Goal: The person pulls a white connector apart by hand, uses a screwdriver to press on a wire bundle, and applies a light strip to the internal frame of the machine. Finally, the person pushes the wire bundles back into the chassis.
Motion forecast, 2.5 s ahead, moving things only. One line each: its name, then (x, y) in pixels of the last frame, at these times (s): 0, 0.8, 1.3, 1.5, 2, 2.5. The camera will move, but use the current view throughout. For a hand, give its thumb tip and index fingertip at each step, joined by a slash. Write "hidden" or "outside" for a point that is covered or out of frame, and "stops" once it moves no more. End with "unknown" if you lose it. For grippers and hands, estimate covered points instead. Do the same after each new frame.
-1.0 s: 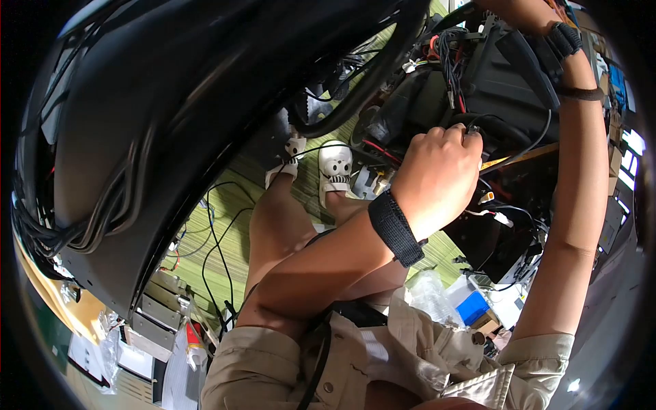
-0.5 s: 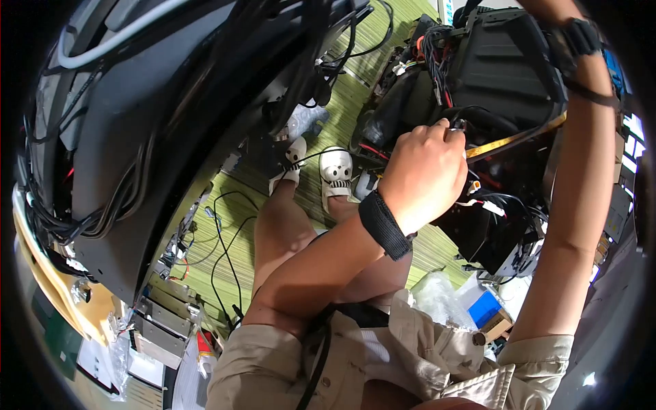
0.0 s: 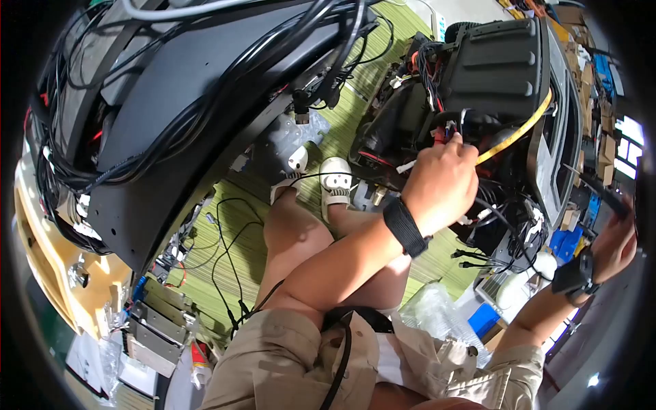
thin black wire with connector: (458, 127) (465, 120) (464, 116) (463, 114) (462, 109) (461, 109)
left hand: (469, 169)/(467, 153) (483, 180)/(477, 147) (484, 174)/(476, 144) (484, 172)/(476, 142) (479, 163)/(476, 132) (471, 154)/(475, 130)
right hand: (629, 214)/(630, 197) (454, 48)/(453, 45) (443, 52)/(443, 48) (443, 55)/(444, 50) (439, 62)/(441, 56) (456, 24)/(456, 19)

